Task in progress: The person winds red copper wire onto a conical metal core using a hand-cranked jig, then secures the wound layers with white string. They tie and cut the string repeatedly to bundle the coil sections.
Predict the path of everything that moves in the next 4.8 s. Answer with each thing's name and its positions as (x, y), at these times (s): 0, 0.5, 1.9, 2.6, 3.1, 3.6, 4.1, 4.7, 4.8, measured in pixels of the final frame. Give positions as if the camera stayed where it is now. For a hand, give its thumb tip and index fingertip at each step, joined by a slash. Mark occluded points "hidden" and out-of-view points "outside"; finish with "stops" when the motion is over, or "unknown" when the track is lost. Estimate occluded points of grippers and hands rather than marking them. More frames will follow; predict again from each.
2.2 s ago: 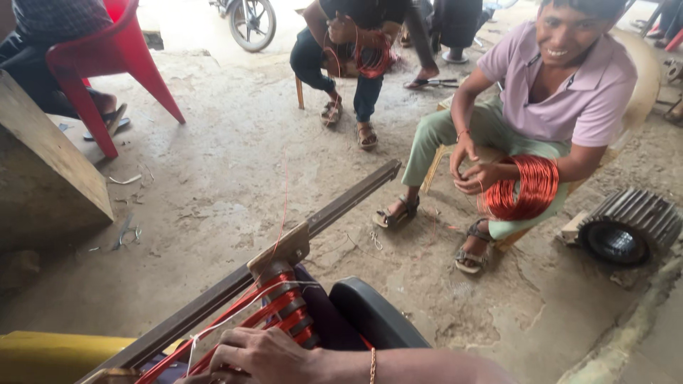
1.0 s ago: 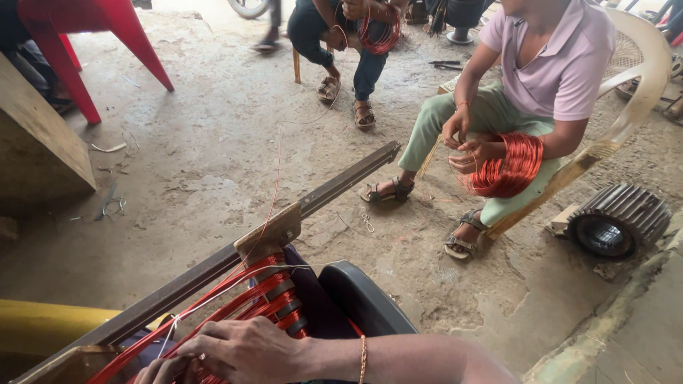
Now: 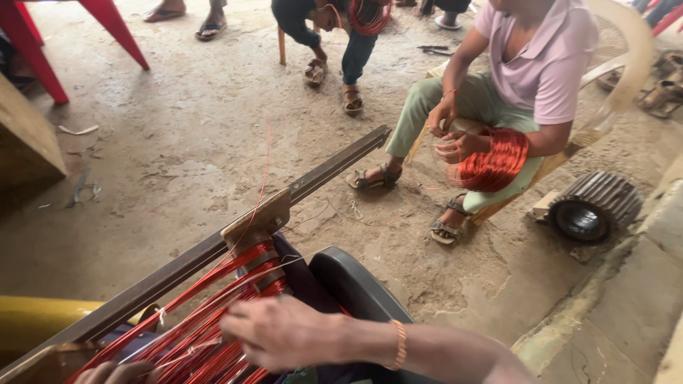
red-handled scissors: hidden hidden (298, 360) (248, 354) (227, 354) outside outside stops
length of white string: (220, 304) (249, 270) (224, 311) (216, 309) (224, 298) (181, 328) (231, 332) (257, 305) (227, 304)
left hand: (160, 358)/(143, 363) (210, 290)/(225, 256) (201, 350)/(191, 346) (192, 352)/(181, 355) (189, 359)/(186, 356) (137, 362)/(131, 367) outside outside (169, 376)/(146, 353)
right hand: (254, 348)/(242, 335) outside (350, 356)/(318, 326) (301, 348)/(270, 316) (277, 361)/(245, 322) outside/(254, 374) outside/(274, 371) (257, 292)/(259, 285) (225, 284)/(230, 276)

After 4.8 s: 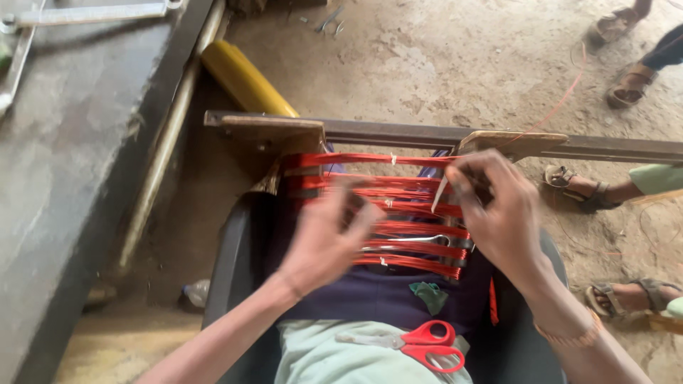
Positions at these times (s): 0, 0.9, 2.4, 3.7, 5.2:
length of white string: (440, 192) (410, 192) (395, 180) (386, 146) (376, 187)
left hand: (375, 207)/(363, 177) (418, 190)/(411, 192) (390, 175)/(385, 171) (397, 198)/(411, 178) (371, 188)/(378, 174)
right hand: (453, 176)/(460, 173) (417, 178)/(414, 168) (422, 191)/(404, 173) (378, 118)/(370, 94) (385, 192)/(385, 182)

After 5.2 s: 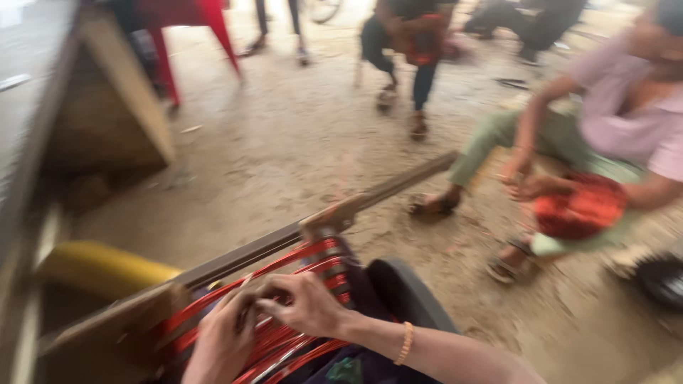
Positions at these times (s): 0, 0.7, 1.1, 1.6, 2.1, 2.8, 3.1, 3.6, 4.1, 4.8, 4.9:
length of white string: (257, 304) (309, 262) (310, 263) (311, 264) (312, 265) (260, 288) (260, 288) (265, 292) stops
left hand: (255, 307)/(257, 290) (236, 302)/(232, 295) (235, 297)/(229, 296) (234, 300)/(227, 303) (253, 310)/(248, 294) (257, 306)/(252, 290) (257, 301)/(255, 289) (258, 299)/(254, 292) stops
right hand: (263, 305)/(260, 296) (247, 301)/(242, 285) (249, 305)/(241, 288) (259, 315)/(259, 295) (256, 306)/(261, 294) (265, 290)/(260, 277) (269, 300)/(253, 278) (271, 294)/(264, 280) (268, 299)/(257, 284) (275, 293)/(264, 284) (276, 294)/(265, 286)

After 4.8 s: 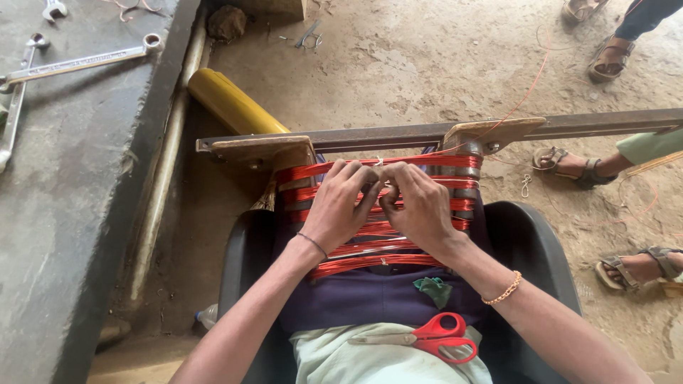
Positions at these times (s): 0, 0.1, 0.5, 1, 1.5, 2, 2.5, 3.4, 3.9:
red-handled scissors: (416, 339) (416, 339) (416, 339) (427, 337) (435, 342) (469, 273) (442, 227) (405, 279) hidden
length of white string: (385, 185) (383, 186) (385, 182) (441, 174) (433, 173) (433, 174) (424, 174) (428, 178) (419, 194)
left hand: (376, 189)/(373, 181) (377, 186)/(371, 180) (365, 183)/(360, 180) (442, 134)/(463, 126) (384, 190)/(380, 174) (388, 186)/(381, 179) (380, 180)/(363, 180) (382, 191)/(380, 183) (422, 285)/(431, 267)
right hand: (390, 189)/(386, 175) (391, 190)/(387, 177) (410, 201)/(413, 187) (453, 349)/(437, 317) (459, 358)/(444, 323) (489, 305)/(485, 261) (461, 263)/(460, 215) (430, 293)/(418, 255) (445, 248)/(441, 231)

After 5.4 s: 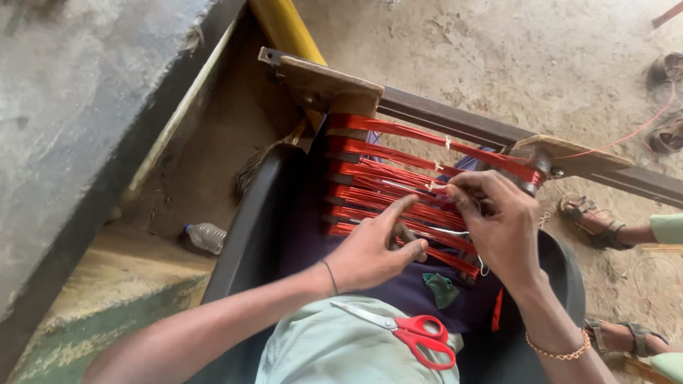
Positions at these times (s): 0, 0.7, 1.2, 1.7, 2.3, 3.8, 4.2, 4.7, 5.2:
length of white string: (446, 190) (459, 232) (464, 233) (459, 230) (457, 229) (457, 231) (449, 198) (412, 152) (441, 196)
left hand: (422, 249)/(413, 198) (441, 221)/(437, 227) (443, 223)/(434, 225) (444, 219)/(439, 220) (448, 221)/(436, 216) (440, 237)/(420, 229) (427, 218)/(427, 211) (417, 213)/(428, 201) (399, 215)/(422, 187)
right hand: (454, 191)/(457, 182) (440, 205)/(442, 198) (448, 206)/(440, 205) (461, 214)/(458, 201) (458, 213)/(456, 204) (452, 211)/(440, 204) (450, 183)/(444, 165) (433, 114)/(445, 91) (432, 226)/(429, 209)

